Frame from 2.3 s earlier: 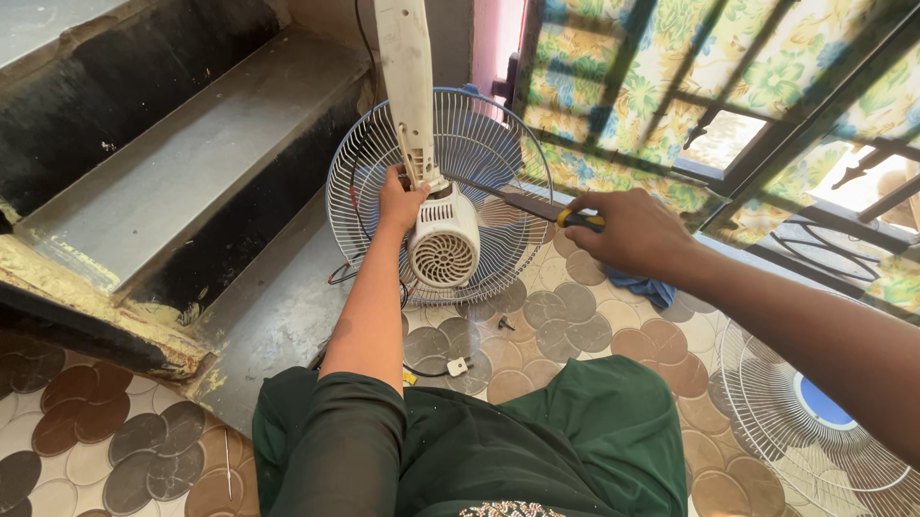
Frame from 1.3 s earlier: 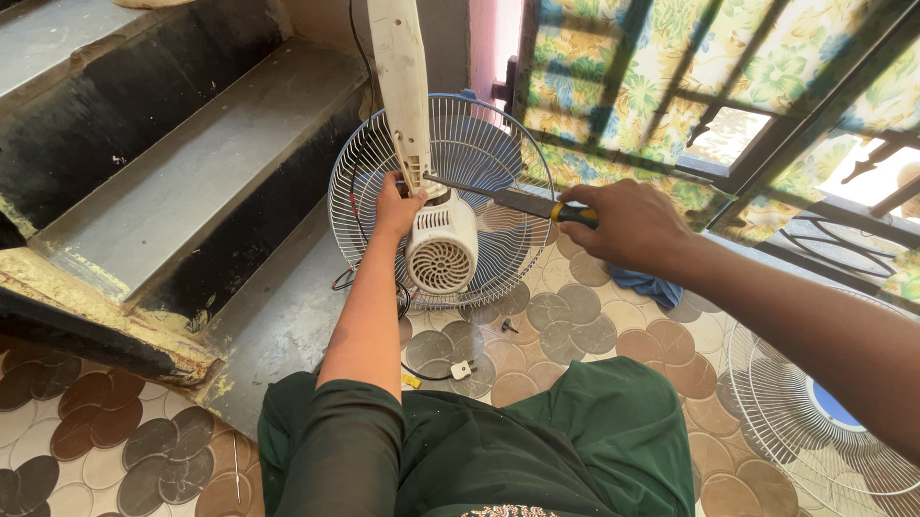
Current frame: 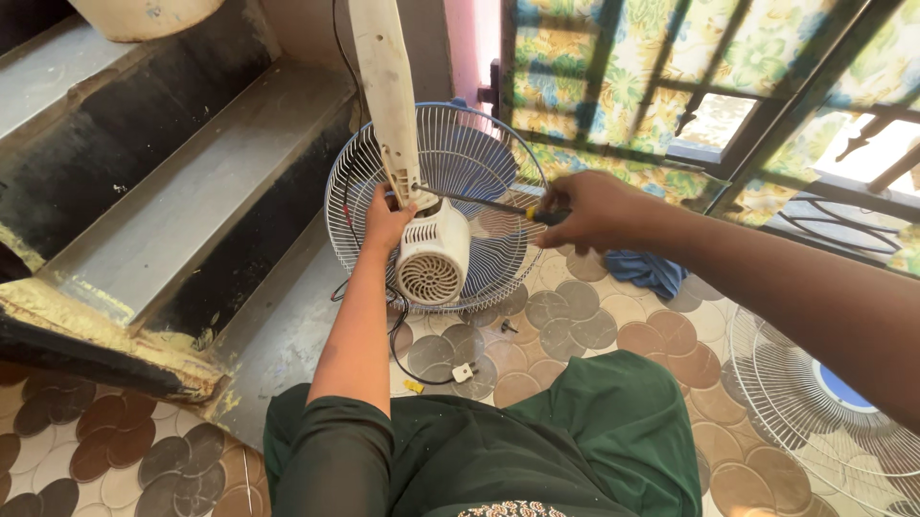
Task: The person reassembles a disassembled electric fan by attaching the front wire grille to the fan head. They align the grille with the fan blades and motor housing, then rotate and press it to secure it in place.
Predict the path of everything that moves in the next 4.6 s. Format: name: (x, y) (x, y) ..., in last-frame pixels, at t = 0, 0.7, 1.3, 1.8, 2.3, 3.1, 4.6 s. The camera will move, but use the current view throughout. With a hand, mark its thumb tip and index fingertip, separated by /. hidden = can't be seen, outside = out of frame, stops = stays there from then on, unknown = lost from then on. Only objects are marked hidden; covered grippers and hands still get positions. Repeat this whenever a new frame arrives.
metal file with black and yellow handle: (500, 207) (496, 201) (496, 202) (495, 199) (503, 208) (591, 271) (563, 292)
left hand: (415, 205)/(399, 184) (417, 202)/(401, 183) (421, 203)/(399, 182) (421, 203)/(399, 181) (427, 198)/(407, 180) (444, 209)/(428, 192) (441, 271)/(373, 255)
right hand: (543, 241)/(551, 216) (523, 236)/(524, 178) (539, 216)/(547, 206) (560, 209)/(512, 194) (542, 238)/(528, 208) (579, 288)/(596, 295) (496, 131)/(525, 152)

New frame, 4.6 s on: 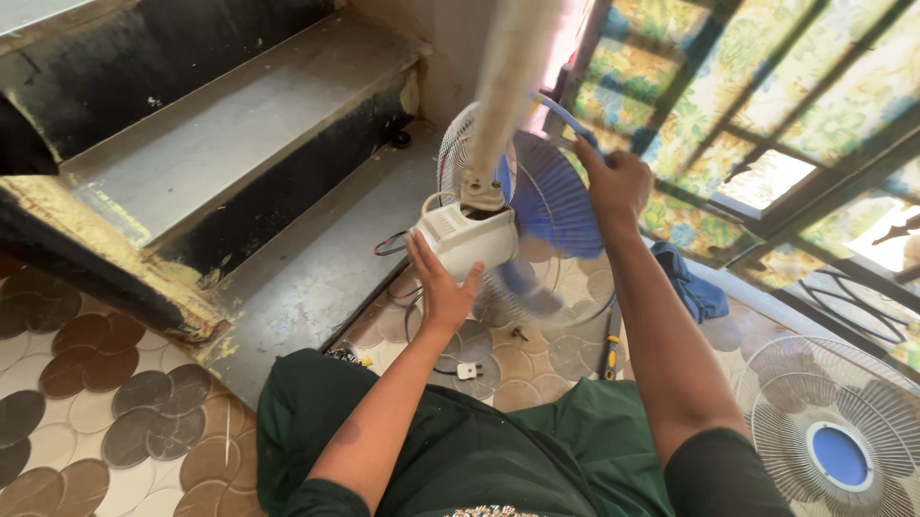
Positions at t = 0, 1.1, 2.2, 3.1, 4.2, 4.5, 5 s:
left hand: (480, 267)/(415, 235) (494, 282)/(482, 238) (511, 296)/(484, 248) (502, 299)/(483, 248) (575, 307)/(563, 272) (635, 339)/(629, 302) (704, 405)/(718, 352)
right hand: (578, 142)/(598, 169) (458, 317)/(445, 308) (542, 286)/(506, 283) (545, 297)/(514, 286) (608, 290)/(585, 300) (664, 323)/(639, 331) (711, 378)/(693, 383)

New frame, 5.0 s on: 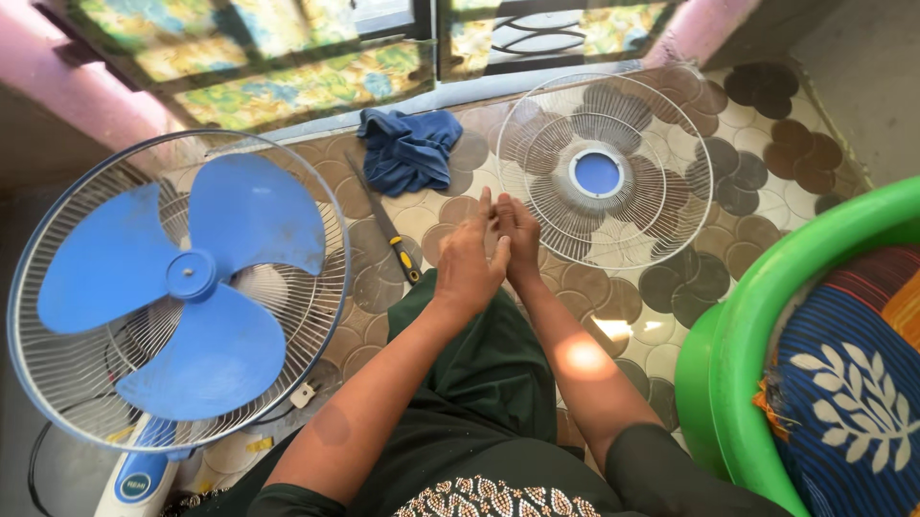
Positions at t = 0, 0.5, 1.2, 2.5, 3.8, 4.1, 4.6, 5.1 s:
white electric fan with blue blades: (190, 276) (190, 276) (190, 276) (190, 276) (197, 268) (193, 266) (204, 258) (209, 254)
round wire front grille with blue center cap: (597, 174) (598, 162) (229, 54) (161, 239) (161, 263) (128, 296) (133, 286) (122, 298)
left hand: (505, 243)/(482, 187) (462, 248)/(481, 197) (206, 186)/(200, 181) (101, 335)/(90, 365) (120, 417)/(138, 374) (127, 412)/(136, 378) (135, 401)/(152, 369) (144, 419)/(151, 372)
right hand: (500, 199)/(492, 212) (528, 195)/(528, 193) (547, 52)/(532, 40) (312, 148)/(317, 161) (204, 336)/(181, 301) (181, 432)/(112, 336) (189, 415)/(97, 342) (150, 413)/(64, 373)

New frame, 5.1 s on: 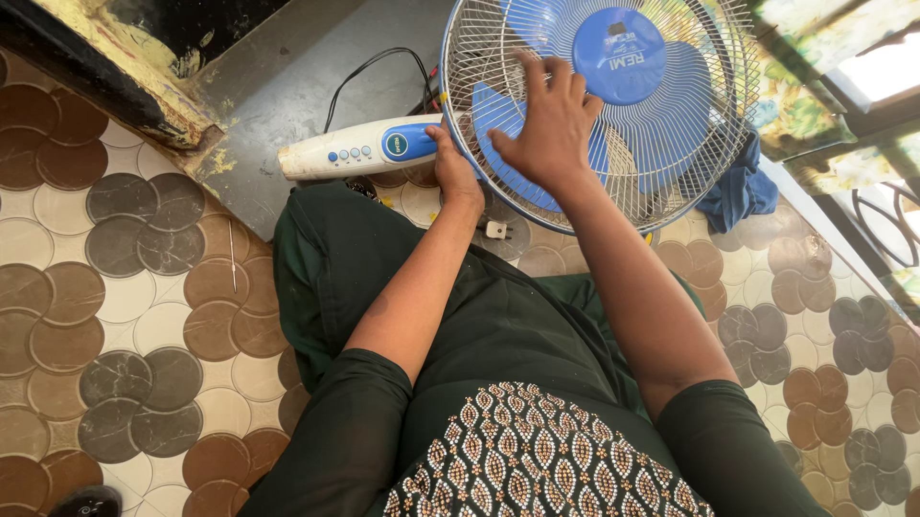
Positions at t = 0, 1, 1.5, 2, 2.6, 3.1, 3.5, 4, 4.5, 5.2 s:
white electric fan with blue blades: (589, 89) (593, 94) (616, 88) stops
round wire front grille with blue center cap: (618, 57) (618, 61) (632, 59) (632, 57) (640, 62) (637, 63) (660, 54) (685, 45) (680, 44) (696, 77)
left hand: (426, 129)/(453, 107) (434, 127)/(451, 115) (501, 66)/(457, 39) (510, 45)/(453, 28) (561, 19)/outside (524, 29)/(467, 3) outside outside outside (572, 13)/outside
right hand: (492, 137)/(519, 53) (536, 121)/(561, 117) (741, 106)/(782, 107) (760, 123)/(758, 123) (786, 110)/(805, 102) (794, 128)/(768, 123) (821, 112)/(774, 98) (860, 103)/(787, 88) (882, 87)/(806, 73) (739, 70)/(716, 50)

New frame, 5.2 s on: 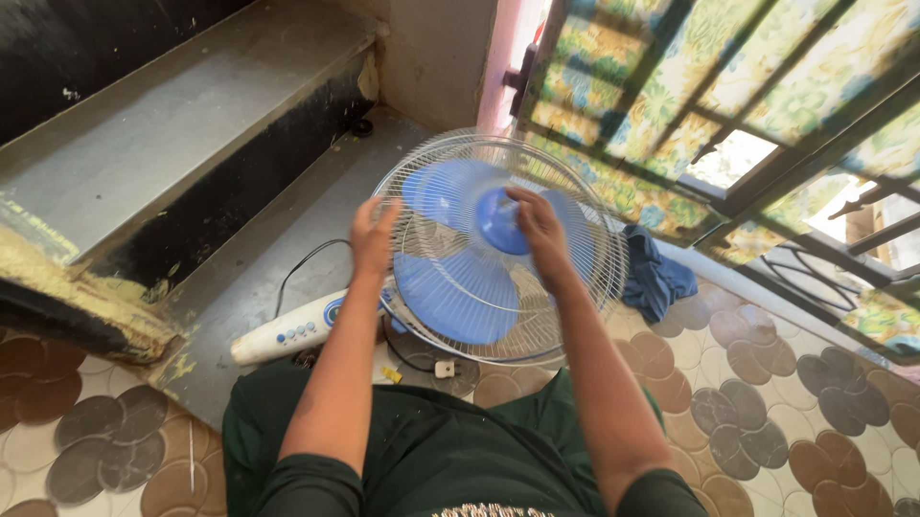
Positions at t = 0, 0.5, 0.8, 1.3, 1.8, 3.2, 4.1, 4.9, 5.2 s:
white electric fan with blue blades: (489, 236) (489, 236) (489, 236) (489, 236) (489, 236) (489, 236) (489, 236) (473, 227) (469, 233)
round wire front grille with blue center cap: (509, 221) (547, 252) (539, 242) (464, 196) (478, 203) (479, 219) (504, 203) (482, 181) (473, 206)
left hand: (403, 205)/(381, 196) (441, 225)/(416, 202) (423, 209)/(410, 197) (348, 208)/(323, 193) (366, 225)/(333, 208) (380, 246)/(342, 239) (329, 196)/(359, 197) (349, 243)/(351, 234) (356, 284)/(347, 269)
right hand: (527, 212)/(514, 202) (599, 259)/(628, 253) (614, 259)/(621, 274) (568, 209)/(581, 203) (582, 213)/(584, 204) (578, 213)/(587, 202) (602, 191)/(583, 197) (610, 262)/(592, 282) (608, 272)/(588, 287)

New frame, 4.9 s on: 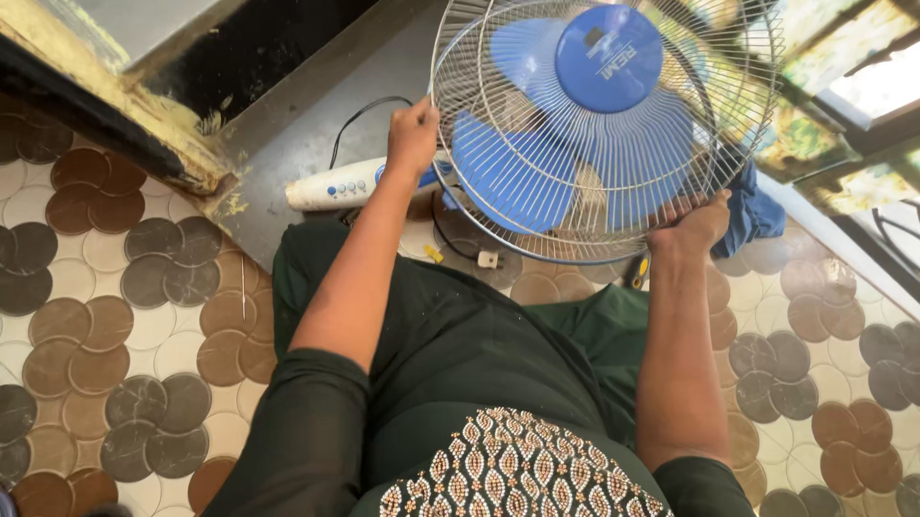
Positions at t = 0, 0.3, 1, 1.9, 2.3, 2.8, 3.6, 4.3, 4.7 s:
white electric fan with blue blades: (579, 118) (573, 125) (573, 125) (575, 131) (577, 133) (576, 126) (568, 127) (566, 129) (558, 131)
round wire front grille with blue center cap: (608, 59) (588, 91) (586, 93) (585, 110) (591, 114) (583, 106) (576, 104) (575, 110) (572, 113)
left hand: (432, 110)/(435, 100) (432, 159)/(424, 141) (433, 159)/(421, 138) (404, 106)/(428, 121) (437, 109)/(421, 102) (429, 101)/(425, 97) (437, 99)/(425, 92) (419, 107)/(414, 99) (412, 120)/(416, 103)
right hand: (730, 194)/(701, 213) (723, 205)/(693, 218) (717, 209)/(688, 222) (735, 206)/(708, 218) (725, 219)/(705, 232) (707, 218)/(693, 229) (705, 218)/(680, 226) (693, 198)/(693, 211) (671, 203)/(701, 204)

